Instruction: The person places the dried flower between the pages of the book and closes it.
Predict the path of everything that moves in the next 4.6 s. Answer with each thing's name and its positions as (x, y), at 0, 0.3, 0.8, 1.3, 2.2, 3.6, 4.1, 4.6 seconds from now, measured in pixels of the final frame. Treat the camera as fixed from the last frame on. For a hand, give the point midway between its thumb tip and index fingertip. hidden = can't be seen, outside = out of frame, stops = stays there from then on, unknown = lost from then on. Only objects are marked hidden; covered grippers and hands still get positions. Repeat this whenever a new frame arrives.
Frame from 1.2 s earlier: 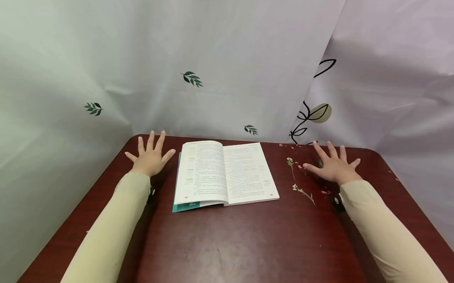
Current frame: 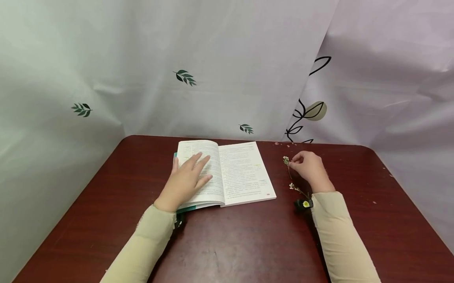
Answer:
dried white flower with green stem: (287, 164) (287, 164) (287, 163) (278, 166) (276, 166) (275, 169) stops
left hand: (206, 167) (212, 177) (215, 187) stops
right hand: (291, 164) (290, 172) (295, 175) (295, 177) (291, 174) (285, 176) (281, 174) (281, 179)

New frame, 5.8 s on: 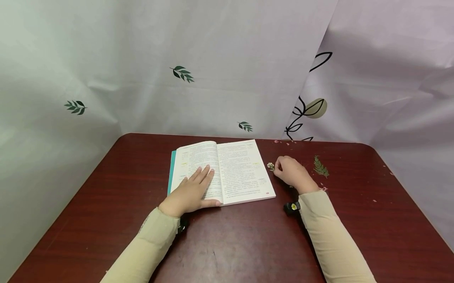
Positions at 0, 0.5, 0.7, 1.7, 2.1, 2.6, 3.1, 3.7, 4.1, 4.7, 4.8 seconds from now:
dried white flower with green stem: (272, 167) (272, 165) (271, 163) (259, 159) (247, 158) (233, 156) (226, 155) (222, 157) stops
right hand: (276, 172) (274, 166) (272, 164) (259, 158) (247, 158) (231, 155) (224, 155) (222, 157) stops

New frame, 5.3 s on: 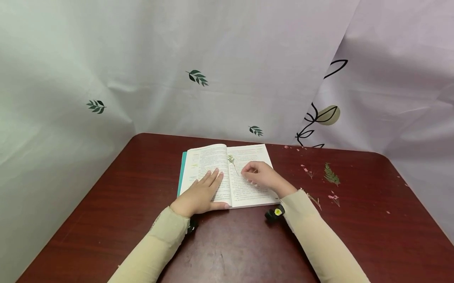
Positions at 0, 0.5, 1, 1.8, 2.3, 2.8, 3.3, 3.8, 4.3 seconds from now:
dried white blossom sprig: (312, 198) hidden hidden (308, 196) (307, 194) (304, 196) (301, 192) (298, 189) (294, 183)
right hand: (240, 175) (266, 186) (295, 191) (318, 202) (319, 203) (317, 201) (312, 195) (309, 192) (304, 189)

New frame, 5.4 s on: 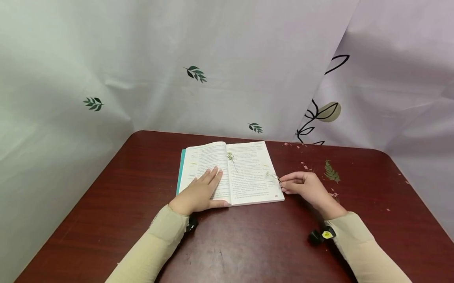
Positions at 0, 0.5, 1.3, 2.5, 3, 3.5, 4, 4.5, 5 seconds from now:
dried white blossom sprig: (274, 177) (262, 167) (246, 158) stops
right hand: (279, 184) (264, 174) (248, 162) (244, 163) (248, 169) (270, 176) (301, 170) (314, 175) (320, 177)

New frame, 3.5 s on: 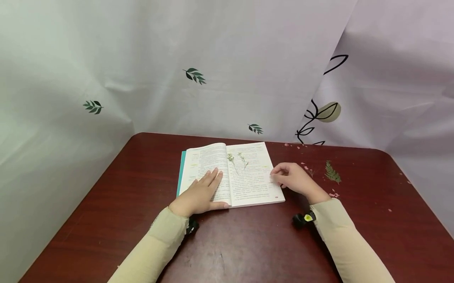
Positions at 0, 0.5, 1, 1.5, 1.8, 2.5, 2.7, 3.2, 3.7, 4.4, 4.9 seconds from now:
dried pink flower sprig: (307, 168) (307, 168) (307, 168) (305, 171) (303, 173) (300, 173) (300, 172) (300, 172) (297, 172) (296, 166) (293, 157)
right hand: (270, 177) (301, 171) (314, 176) (321, 178) (323, 178) (317, 177) (317, 178) (315, 174) (308, 176) (305, 169) (300, 163)

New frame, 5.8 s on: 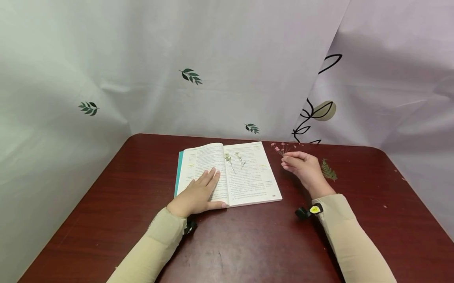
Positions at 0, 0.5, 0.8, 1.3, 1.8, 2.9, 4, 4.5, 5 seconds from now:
dried pink flower sprig: (278, 149) (265, 152) (258, 152) (252, 152) (251, 155) stops
right hand: (283, 157) (269, 159) (261, 159) (256, 157) (254, 159) (254, 159) (293, 164) (315, 162) (330, 168)

